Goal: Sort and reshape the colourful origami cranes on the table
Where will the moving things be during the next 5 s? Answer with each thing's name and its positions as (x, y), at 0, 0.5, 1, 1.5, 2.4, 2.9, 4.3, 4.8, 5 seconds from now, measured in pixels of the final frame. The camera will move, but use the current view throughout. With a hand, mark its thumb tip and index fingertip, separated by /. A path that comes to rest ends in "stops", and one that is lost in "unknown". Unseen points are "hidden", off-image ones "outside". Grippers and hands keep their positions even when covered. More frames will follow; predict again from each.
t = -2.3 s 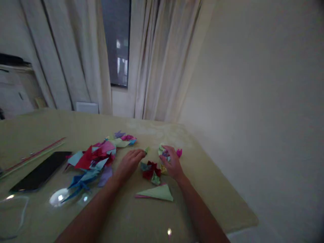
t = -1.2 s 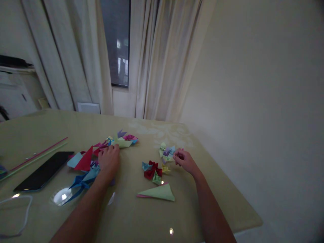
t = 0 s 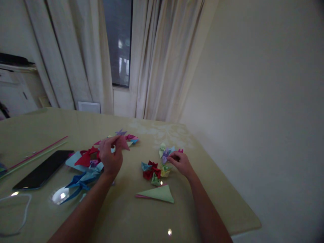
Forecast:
pink folded paper triangle: (122, 142) (156, 148) (167, 149) (159, 182) (162, 199) stops
light green origami crane: (122, 143) (122, 143) (122, 143) (117, 142) (147, 145) (161, 136) stops
small blue origami crane: (134, 141) (134, 141) (134, 141) (134, 141) (134, 141) (134, 141) (141, 136) (175, 144) (176, 144)
small blue origami crane: hidden hidden hidden hidden (113, 140) (113, 140) hidden (138, 150) (138, 155)
left hand: (119, 139)/(119, 137) (151, 152)/(149, 145) (135, 152)/(137, 144) (119, 152)/(118, 143) (142, 148)/(143, 146) (127, 154)/(126, 145) (120, 141)/(121, 137) (139, 150)/(139, 149) (140, 152)/(141, 153)
right hand: (167, 158)/(168, 160) (158, 158)/(156, 155) (167, 152)/(169, 154) (170, 186)/(162, 183) (152, 150)/(159, 137) (166, 132)/(167, 129) (142, 142)/(141, 142) (172, 148)/(173, 148) (176, 146)/(174, 147)

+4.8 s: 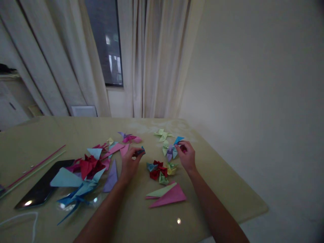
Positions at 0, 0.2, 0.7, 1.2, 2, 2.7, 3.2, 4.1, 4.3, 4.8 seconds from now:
small blue origami crane: (179, 140) (180, 141) (185, 143) (186, 142) (182, 146) (179, 162) (180, 166) stops
small blue origami crane: (141, 151) (143, 156) (151, 144) (160, 145) (161, 147) stops
light blue folded paper triangle: (95, 153) (95, 153) (95, 153) (95, 153) (95, 153) (95, 153) (118, 154) (160, 157) (162, 159) (168, 175)
left hand: (143, 151)/(143, 150) (144, 153)/(145, 153) (148, 149)/(148, 150) (157, 143)/(155, 146) (151, 148)/(151, 146) (114, 154)/(113, 148) (106, 151)/(105, 149) (153, 162)/(152, 154) (157, 166)/(156, 168) (155, 167)/(159, 163)
right hand: (176, 145)/(177, 145) (180, 143)/(178, 144) (184, 141)/(181, 146) (185, 141)/(181, 145) (179, 144)/(179, 150) (180, 162)/(182, 165) (177, 154)/(183, 161) (167, 157)/(167, 156) (168, 156)/(168, 157) (163, 163)/(161, 161)

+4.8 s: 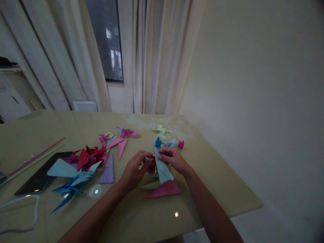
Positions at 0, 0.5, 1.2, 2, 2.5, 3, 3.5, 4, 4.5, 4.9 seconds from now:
light blue folded paper triangle: (163, 169) (171, 173) (170, 177) (169, 181) stops
pink folded paper triangle: (122, 147) (122, 147) (122, 147) (122, 147) (126, 146) (122, 142) (137, 138) (147, 146) (144, 143) (149, 147)
light blue folded paper triangle: hidden hidden hidden hidden hidden hidden (146, 141) (155, 154) stops
left hand: (150, 160)/(154, 157) (157, 173)/(154, 178) (158, 181)/(162, 180) (161, 191)/(159, 182) (123, 151)/(119, 146) (117, 152)/(119, 151) (131, 146)/(133, 146) (141, 151)/(143, 155) (142, 149)/(144, 154) (148, 154)/(149, 157)
right hand: (158, 157)/(156, 155) (163, 150)/(161, 152) (168, 145)/(166, 149) (168, 145)/(168, 148) (166, 147)/(167, 151) (164, 148)/(165, 152) (160, 150)/(159, 145) (159, 149)/(158, 147) (156, 153)/(158, 149) (157, 153)/(160, 151)

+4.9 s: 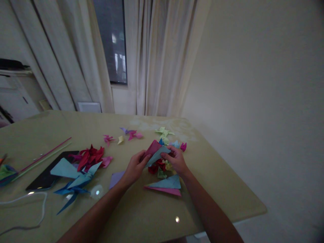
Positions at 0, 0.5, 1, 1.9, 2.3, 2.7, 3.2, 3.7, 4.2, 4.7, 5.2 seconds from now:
pink folded paper triangle: (153, 148) (158, 151) (161, 156) (162, 160) hidden hidden hidden hidden hidden hidden hidden
light blue folded paper triangle: (159, 155) (167, 149) (166, 152) (162, 157) (165, 160) (174, 180) (173, 183) (174, 188) (171, 188) stops
purple folded paper triangle: (116, 179) (116, 179) (116, 179) (116, 179) (116, 179) (116, 179) (116, 179) (116, 179) (124, 178) (153, 169) (182, 176)
left hand: (152, 155)/(152, 158) (150, 157)/(153, 150) (147, 161)/(153, 150) (155, 163)/(157, 161) (155, 167)/(159, 155) (170, 188)/(167, 176) (170, 197)/(170, 177) (168, 198)/(169, 185) (136, 168)/(134, 165) (150, 157)/(147, 157) (165, 180)/(164, 180)
right hand: (161, 154)/(163, 152) (162, 153)/(162, 150) (167, 150)/(161, 150) (162, 158)/(163, 161) (167, 155)/(165, 159) (175, 145)/(169, 148) (165, 154)/(164, 154) (158, 172)/(156, 162) (160, 157)/(160, 152) (163, 152)/(162, 151) (165, 151)/(164, 151)

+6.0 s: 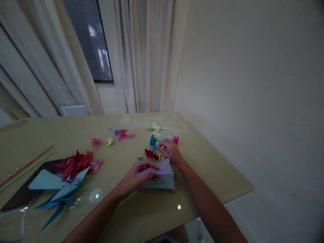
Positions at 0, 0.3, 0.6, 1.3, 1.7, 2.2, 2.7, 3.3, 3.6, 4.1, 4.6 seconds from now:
purple folded paper triangle: (161, 168) (164, 173) (164, 172) (167, 180) (166, 177) (162, 177) stops
red origami crane: hidden hidden hidden hidden hidden (77, 161) (109, 150) (146, 156) (149, 156) (148, 159) (181, 133)
red folded paper triangle: (68, 169) (68, 169) (68, 169) (68, 169) (68, 169) (68, 169) (68, 169) (68, 169) (68, 169) (68, 169) (116, 153)
large light blue origami crane: (58, 184) (58, 184) (58, 184) (58, 184) (58, 184) (58, 184) (69, 172) (71, 174) stops
left hand: (155, 170)/(156, 169) (155, 186)/(164, 174) (157, 182)/(162, 172) (156, 190)/(162, 186) (157, 187)/(157, 185) (115, 154)/(113, 148) (111, 153)/(114, 151) (140, 153)/(142, 153) (141, 154)/(142, 154) (139, 151)/(141, 149) (113, 156)/(114, 156)
right hand: (157, 147)/(157, 148) (157, 146)/(157, 148) (159, 145)/(159, 147) (161, 143)/(161, 146) (160, 144)/(160, 147) (160, 145)/(160, 148) (158, 147)/(158, 150) (149, 153)/(147, 146) (157, 144)/(150, 152) (149, 152)/(150, 154) (186, 131)/(183, 134)

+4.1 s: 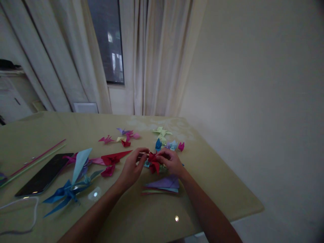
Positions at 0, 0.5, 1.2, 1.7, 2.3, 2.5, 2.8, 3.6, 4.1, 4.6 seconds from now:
red origami crane: (154, 162) (187, 140) (184, 146) stops
red folded paper triangle: (115, 158) (123, 153) (121, 145) (147, 156) (159, 158) (158, 159) (159, 162) (163, 178) stops
red origami crane: (108, 171) (108, 171) (108, 171) (108, 171) (108, 171) (108, 171) (108, 171) (108, 171) (108, 171) (127, 167)
left hand: (146, 153)/(147, 151) (119, 155)/(119, 155) (125, 143)/(124, 143) (146, 154)/(146, 153) (150, 156)/(149, 159) (149, 156)/(149, 155) (153, 164)/(152, 158) (139, 159)/(135, 158) (139, 157)/(143, 152) (135, 158)/(133, 153)
right hand: (156, 155)/(156, 157) (193, 137)/(190, 141) (187, 144)/(186, 146) (160, 153)/(159, 151) (168, 152)/(154, 156) (162, 154)/(160, 158) (161, 155)/(160, 157) (168, 149)/(164, 151) (157, 153)/(156, 154) (161, 151)/(161, 152)

